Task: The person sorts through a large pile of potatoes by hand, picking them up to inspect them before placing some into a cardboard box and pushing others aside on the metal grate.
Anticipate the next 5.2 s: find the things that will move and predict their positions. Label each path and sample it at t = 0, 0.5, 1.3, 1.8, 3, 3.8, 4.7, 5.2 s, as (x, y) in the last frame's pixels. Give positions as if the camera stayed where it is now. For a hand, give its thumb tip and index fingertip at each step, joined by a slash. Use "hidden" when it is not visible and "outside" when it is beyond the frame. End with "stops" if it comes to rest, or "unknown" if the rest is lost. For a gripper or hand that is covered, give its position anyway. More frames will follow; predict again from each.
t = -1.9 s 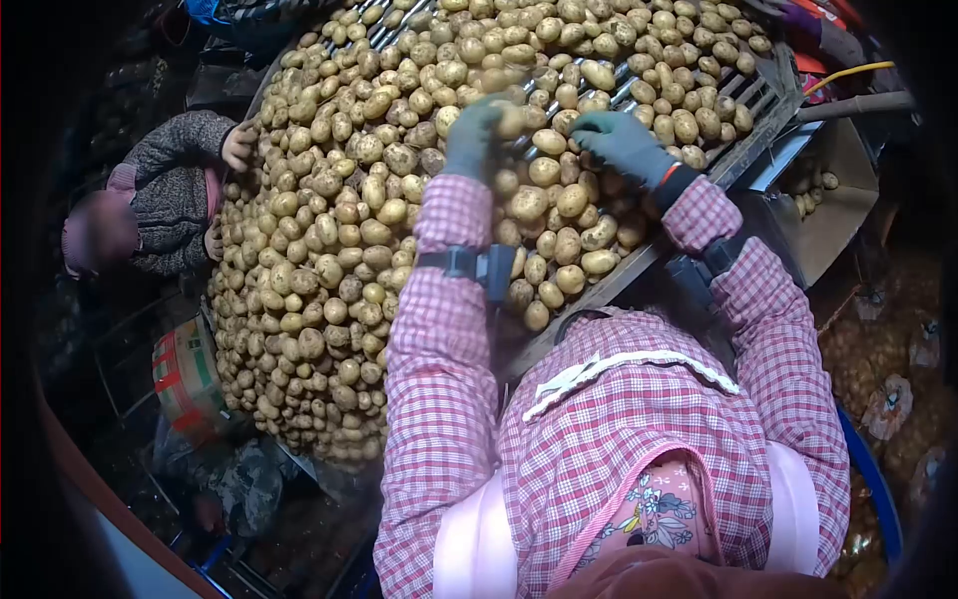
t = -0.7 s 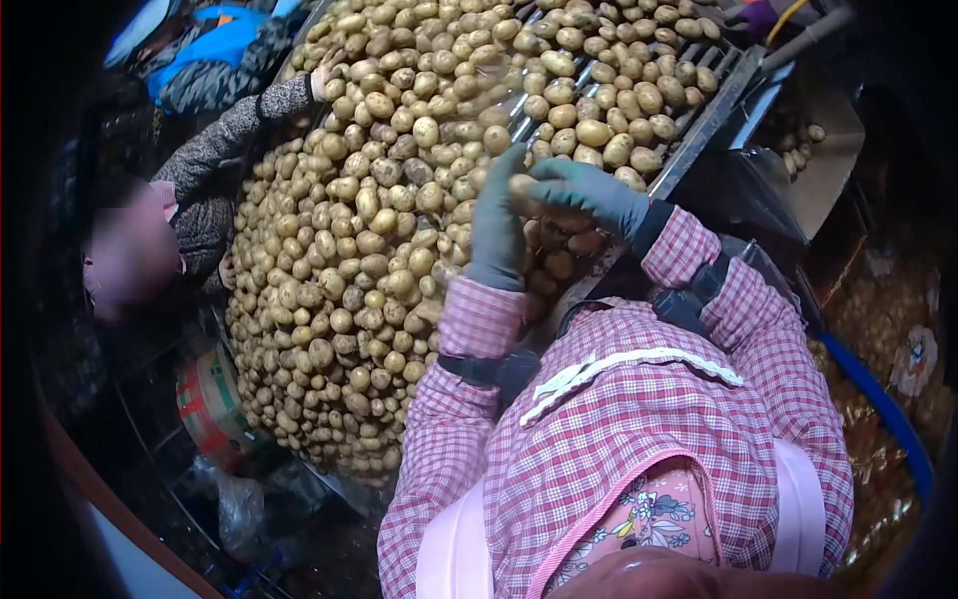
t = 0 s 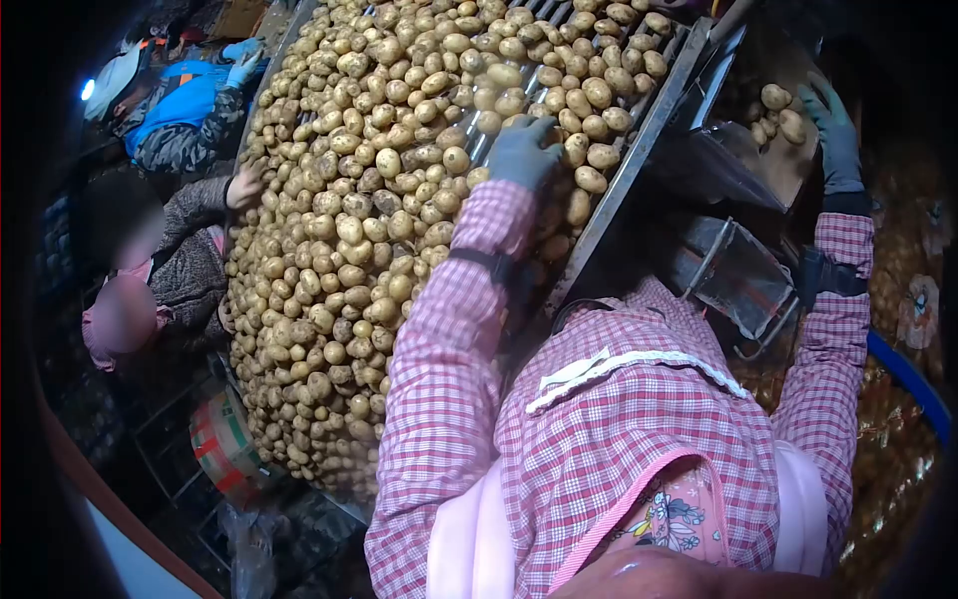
round pale yellow potato: hidden (435, 207) (562, 221) (561, 240) (556, 165) (531, 238) (525, 217) (662, 192)
large tan potato: hidden hidden hidden hidden hidden (482, 244) (455, 224) (641, 152)
left hand: (551, 139)/(539, 121) (402, 193)/(436, 176) (567, 227)/(553, 207) (556, 243)/(544, 219) (493, 199)/(483, 185) (467, 230)/(470, 215) (460, 223)/(457, 211) (478, 210)/(468, 193)
right hand: (794, 100)/(789, 82) (540, 180)/(537, 153) (553, 189)/(553, 193) (542, 212)/(533, 207) (566, 173)/(565, 154) (500, 216)/(497, 225) (490, 205)/(476, 200) (650, 139)/(632, 136)

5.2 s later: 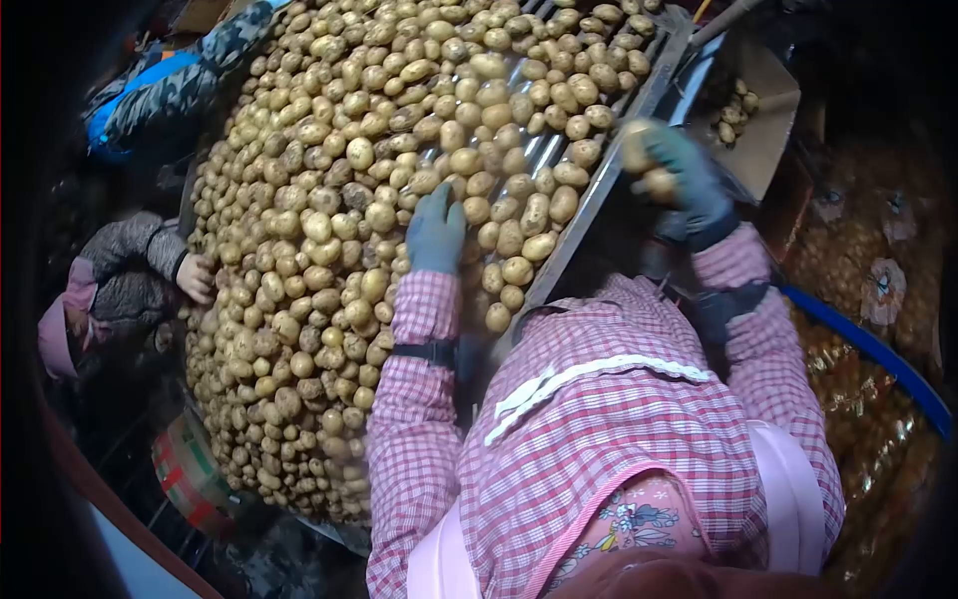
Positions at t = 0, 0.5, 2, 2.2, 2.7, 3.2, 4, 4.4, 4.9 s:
tan oval potato: hidden (404, 210) (557, 208) (612, 182) (783, 110) hidden hidden hidden hidden
round tan potato: hidden hidden (593, 230) (636, 213) (777, 125) hidden hidden hidden hidden
pale blemished potato: hidden hidden (529, 250) (542, 197) (741, 79) hidden hidden hidden hidden
oblong dirt-marked potato: hidden hidden hidden hidden hidden hidden (397, 203) (463, 153) (471, 209)
left hand: (459, 202)/(447, 185) (386, 198)/(406, 180) (523, 180)/(554, 195) (538, 151)/(567, 160) (706, 160)/(686, 121) (413, 214)/(395, 201) (385, 206)/(370, 193) (303, 189)/(287, 186) (393, 213)/(375, 193)
right hand: (650, 133)/(629, 129) (584, 144)/(572, 130) (564, 197)/(545, 204) (630, 173)/(596, 183) (798, 127)/(793, 114) (485, 144)/(475, 146) (427, 213)/(421, 200) (471, 132)/(452, 138) (450, 192)/(427, 195)

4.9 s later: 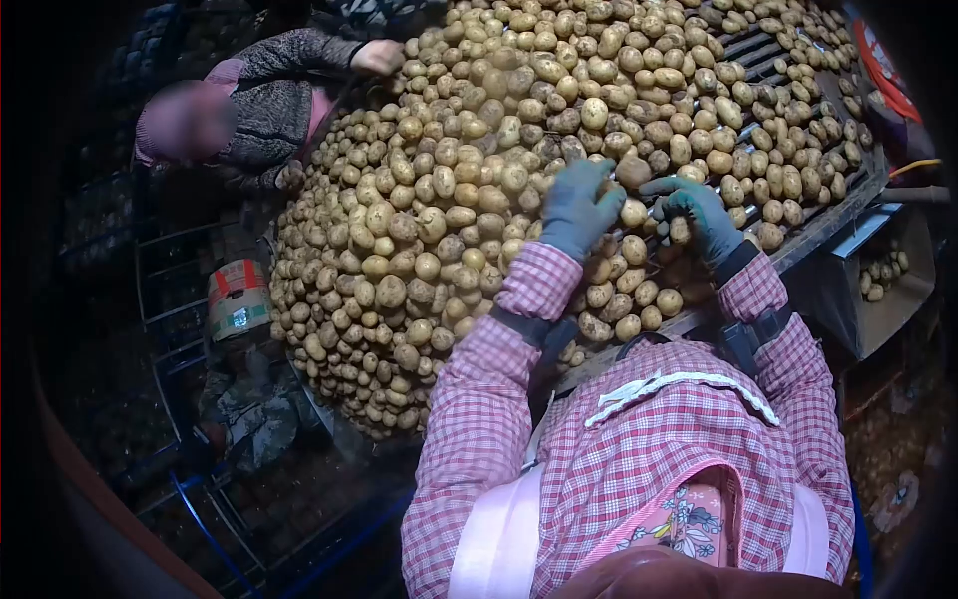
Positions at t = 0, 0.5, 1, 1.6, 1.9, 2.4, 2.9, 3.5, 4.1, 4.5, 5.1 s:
oblong dirt-marked potato: (680, 229) (711, 244) (728, 260) (698, 337) (679, 377) (709, 405) (789, 438) (834, 445) (891, 403) hidden hidden
large yellow oval potato: hidden (616, 187) (673, 196) (707, 254) (658, 321) (722, 365) (810, 413) (853, 426) (900, 390) hidden hidden
left hand: (609, 188)/(601, 162) (607, 183)/(602, 159) (665, 171)/(669, 183) (719, 256)/(706, 247) (652, 302)/(651, 281) (630, 345)/(632, 328) outside outside (735, 437)/(715, 432) (639, 376)/(628, 365) (603, 304)/(575, 254)
right hand: (671, 204)/(648, 193) (698, 210)/(679, 204) (717, 212)/(695, 199) (710, 294)/(703, 258) (647, 352)/(646, 334) (709, 374)/(711, 351) (811, 417)/(809, 401) (856, 428)/(852, 418) (907, 378)/(902, 377) (915, 375)/(912, 366) (729, 298)/(720, 282)

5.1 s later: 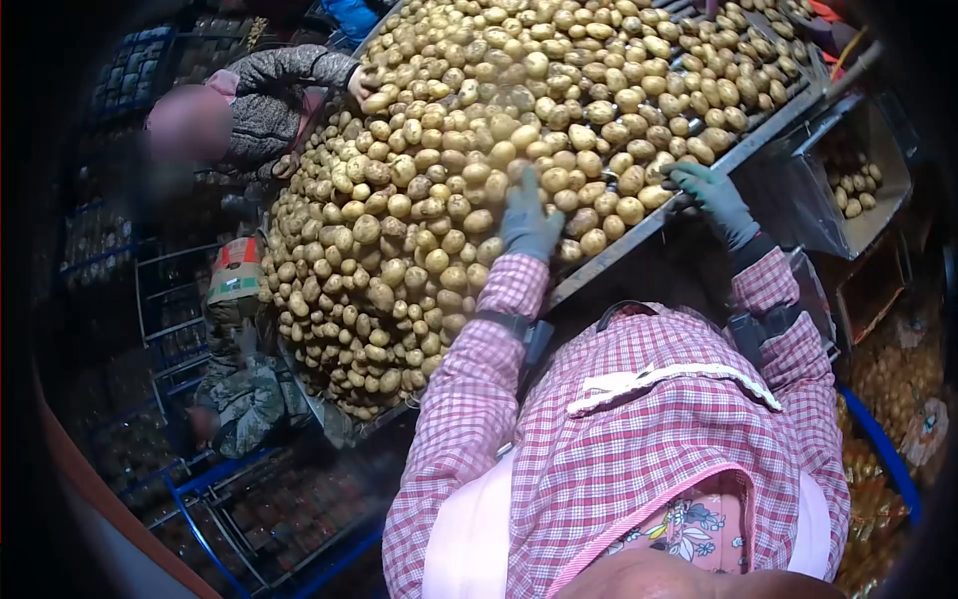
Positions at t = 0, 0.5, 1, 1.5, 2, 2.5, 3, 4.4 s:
left hand: (561, 214)/(526, 167) (566, 134)/(545, 93) (474, 105)/(441, 89) (570, 124)/(551, 95) (461, 101)/(438, 97) (473, 109)/(438, 87) (477, 102)/(442, 81) (554, 159)/(552, 147)
right hand: (676, 175)/(667, 169) (585, 194)/(580, 194) (597, 172)/(591, 172) (590, 148)/(584, 152) (587, 149)/(578, 155) (619, 166)/(612, 171) (619, 164)/(608, 170) (604, 151)/(605, 120)

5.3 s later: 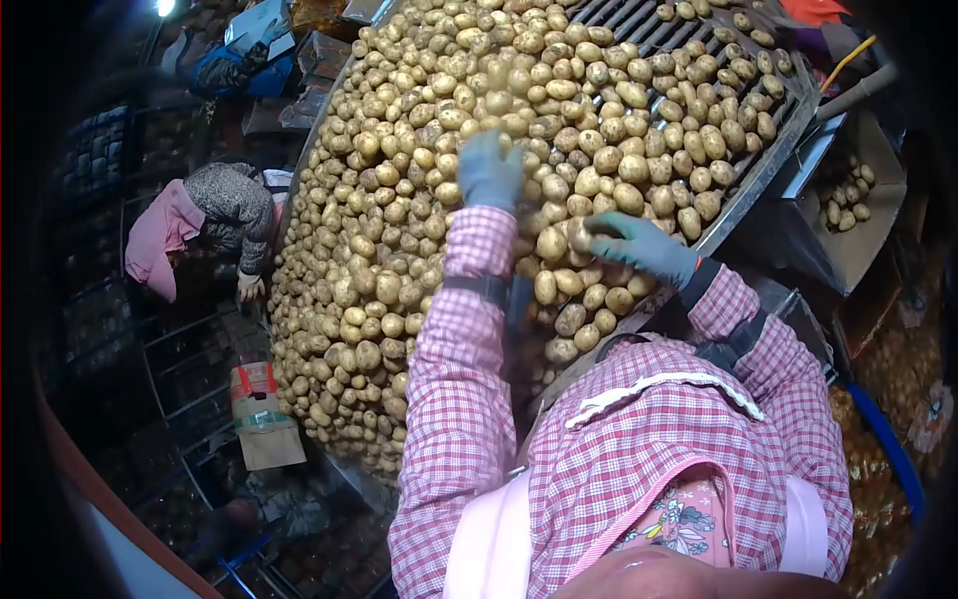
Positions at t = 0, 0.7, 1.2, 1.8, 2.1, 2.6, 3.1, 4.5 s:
smooth pale oblong potato: hidden (473, 211) (473, 176) hidden hidden hidden hidden hidden
yellow oval potato: hidden hidden (534, 94) (630, 196) (629, 200) (608, 209) (808, 239) hidden
tan oval potato: hidden hidden hidden hidden hidden (480, 128) (811, 208) hidden
left hand: (526, 150)/(506, 136) (468, 187)/(489, 187) (449, 161)/(468, 144) (470, 150)/(454, 139) (479, 138)/(473, 130) (484, 140)/(483, 121) (572, 239)/(571, 218) (477, 237)/(498, 217)
right hand: (594, 244)/(588, 226) (520, 43)/(520, 23) (532, 75)/(513, 85) (616, 170)/(605, 187) (614, 176)/(597, 181) (588, 192)/(564, 184) (824, 203)/(807, 190) (539, 236)/(528, 239)

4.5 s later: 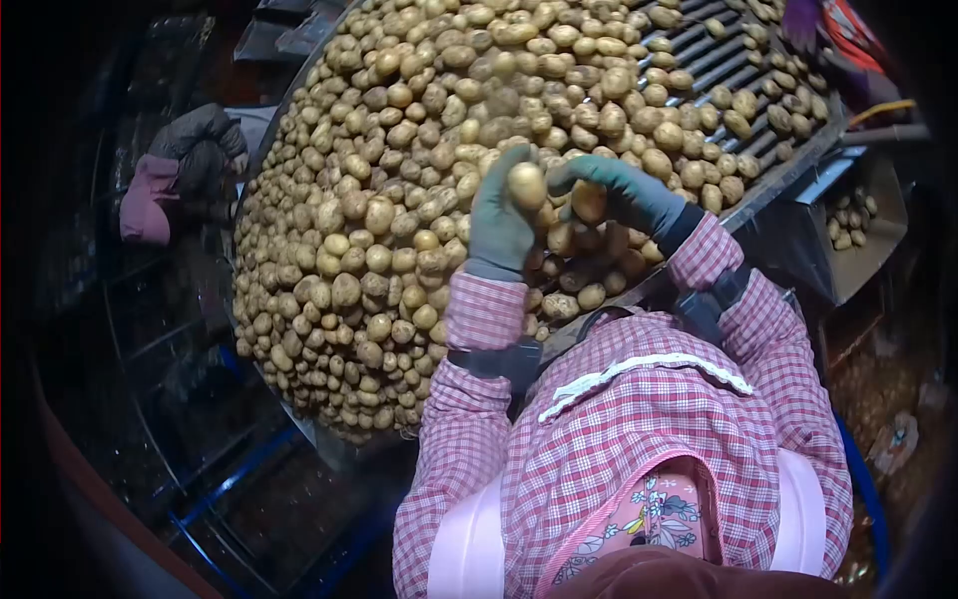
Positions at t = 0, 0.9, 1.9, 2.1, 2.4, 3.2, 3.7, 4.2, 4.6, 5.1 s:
small tan potato: hidden hidden (686, 214) (695, 237) (660, 250) (858, 247) hidden hidden hidden hidden
large round yellow potato: hidden hidden hidden hidden (568, 200) (885, 229) hidden hidden hidden hidden
brown oval potato: hidden hidden hidden hidden hidden hidden hidden hidden (602, 143) (696, 119)
left hand: (510, 164)/(533, 149) (598, 195)/(590, 161) (557, 256)/(557, 236) (550, 231)/(534, 214) (568, 200)/(565, 183) (515, 146)/(517, 152) (589, 167)/(571, 157) (573, 178)/(561, 161) (558, 148)/(553, 133) (603, 151)/(599, 137)
right hand: (581, 175)/(563, 177) (792, 187)/(783, 170) (673, 177)/(668, 191) (681, 203)/(664, 198) (638, 212)/(619, 205) (893, 232)/(893, 216) (682, 156)/(671, 147) (628, 146)/(634, 134) (600, 145)/(616, 123) (701, 97)/(672, 101)

